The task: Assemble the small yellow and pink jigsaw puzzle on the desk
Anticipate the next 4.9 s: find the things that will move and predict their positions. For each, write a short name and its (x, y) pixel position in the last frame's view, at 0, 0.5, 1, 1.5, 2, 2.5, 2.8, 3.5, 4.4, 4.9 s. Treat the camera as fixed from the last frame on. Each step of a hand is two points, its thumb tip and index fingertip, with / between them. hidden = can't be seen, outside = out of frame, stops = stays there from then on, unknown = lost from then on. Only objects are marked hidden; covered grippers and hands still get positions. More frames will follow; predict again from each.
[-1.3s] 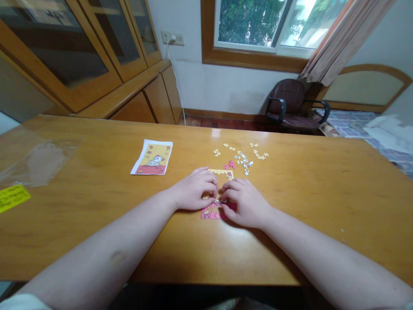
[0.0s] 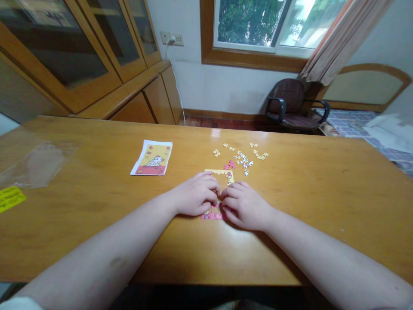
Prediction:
pink puzzle piece: (232, 167) (232, 167) (238, 171) (240, 174) (239, 179) (225, 209) stops
pink puzzle piece: (230, 163) (230, 163) (237, 167) (236, 168) (236, 168) (236, 168) (236, 168) (236, 168) (236, 168) (238, 172)
left hand: (210, 202)/(216, 208) (210, 187)/(214, 193) (209, 187)/(214, 193) (210, 187)/(213, 192) (209, 187)/(213, 193) (213, 199)/(218, 204) (219, 209)/(221, 208) (217, 215)/(222, 216) (216, 203)/(220, 206) (215, 188)/(216, 190)
right hand: (224, 209)/(223, 209) (239, 176)/(236, 163) (244, 173)/(239, 168) (245, 177)/(241, 175) (241, 180)/(244, 180) (229, 209)/(226, 212) (229, 210)/(226, 211) (234, 216)/(232, 218) (237, 187)/(237, 191) (242, 175)/(237, 173)

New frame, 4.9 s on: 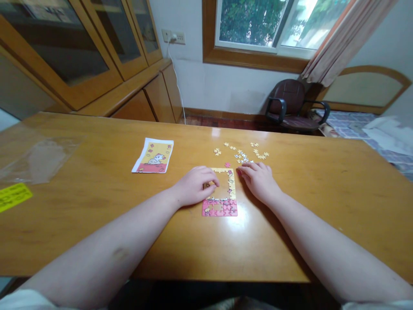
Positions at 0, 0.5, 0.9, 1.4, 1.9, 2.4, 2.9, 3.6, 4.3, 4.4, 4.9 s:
pink puzzle piece: (239, 171) (240, 181) (229, 193) (225, 190) (225, 186) (225, 187) (214, 206) stops
left hand: (215, 186)/(217, 189) (215, 183)/(216, 186) (224, 196)/(225, 194) (225, 193)/(221, 183) (225, 187)/(220, 183) (224, 187)/(220, 183) (209, 210)/(210, 207) (205, 216)/(210, 213) (214, 199)/(206, 204) (214, 197)/(205, 201) (214, 195)/(205, 199)
right hand: (242, 173)/(237, 172) (245, 179)/(243, 180) (234, 197)/(232, 197) (226, 195)/(229, 193) (229, 190)/(229, 188) (231, 192)/(228, 191) (219, 208)/(219, 210) (221, 212)/(218, 213) (235, 179)/(230, 178) (237, 170)/(232, 171) (225, 161)/(227, 163)

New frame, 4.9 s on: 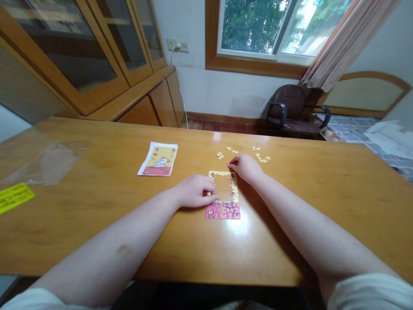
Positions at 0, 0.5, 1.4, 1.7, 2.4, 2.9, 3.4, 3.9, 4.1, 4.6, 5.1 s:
pink puzzle piece: (230, 165) (226, 190) (221, 208) (222, 210) stops
left hand: (218, 198)/(208, 202) (218, 197)/(208, 201) (218, 197)/(209, 201) (218, 197)/(208, 201) (217, 199)/(214, 203) (217, 199)/(221, 172) (216, 213)/(221, 173) (218, 196)/(220, 169) (219, 193)/(221, 169) (219, 191)/(221, 169) unknown
right hand: (228, 165)/(230, 167) (226, 192)/(227, 190) (226, 209)/(225, 211) (226, 210)/(225, 211) (228, 214)/(228, 217) (234, 196)/(236, 200) (256, 169)/(253, 170) (260, 166)/(255, 164) (257, 167)/(253, 167) (253, 167)/(252, 164) (256, 166)/(254, 160)

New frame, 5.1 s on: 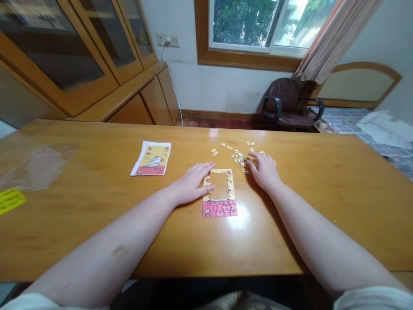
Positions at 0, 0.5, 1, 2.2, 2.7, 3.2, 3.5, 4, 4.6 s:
white patterned puzzle piece: hidden (246, 157) (243, 158) (219, 194) stops
yellow and white puzzle piece: hidden hidden hidden (234, 155) (234, 155) (234, 155) (234, 155) (234, 155) (243, 159)
right hand: (251, 161)/(249, 155) (251, 155)/(244, 155) (245, 157)/(243, 157) (222, 194)/(218, 194) (221, 196)/(216, 197) (221, 196)/(219, 196) (221, 197)/(219, 199) (243, 161)/(240, 158) (247, 160)/(241, 161)

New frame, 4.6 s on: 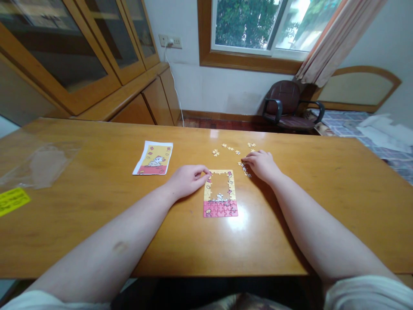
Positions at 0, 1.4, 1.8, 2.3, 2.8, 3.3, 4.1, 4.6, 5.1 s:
yellow and white puzzle piece: (243, 160) (213, 197) (214, 198) (214, 198) (214, 198) (214, 198) (214, 198) hidden hidden
yellow and white puzzle piece: hidden (239, 164) (239, 164) (239, 164) (239, 164) (239, 164) (242, 165) (238, 173) (225, 196)
left hand: (209, 176)/(208, 177) (209, 185)/(210, 179) (209, 184)/(210, 180) (209, 194)/(211, 195) (210, 194)/(209, 196) (212, 192)/(211, 194) (212, 194)/(212, 197) (217, 213)/(220, 213) (216, 213)/(223, 211)
right hand: (247, 161)/(242, 162) (216, 197)/(213, 198) (216, 196)/(213, 198) (223, 197)/(218, 200) (237, 170)/(233, 169) (241, 162)/(238, 159) (244, 164)/(242, 165) (239, 173)/(237, 174) (229, 196)/(225, 198)

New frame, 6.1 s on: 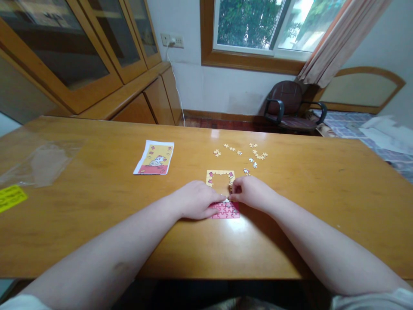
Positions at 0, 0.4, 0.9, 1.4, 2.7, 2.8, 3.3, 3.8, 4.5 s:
white and yellow puzzle piece: (252, 160) (252, 160) (252, 160) (252, 160) (252, 160) (252, 160) (252, 164) (253, 164) (228, 187)
right hand: (232, 198)/(234, 197) (240, 180)/(242, 183) (269, 164)/(265, 164) (257, 165)/(254, 163) (260, 165)/(257, 166) (261, 163)/(257, 162) (255, 165)/(253, 164) (255, 165)/(255, 164) (229, 189)/(227, 190)

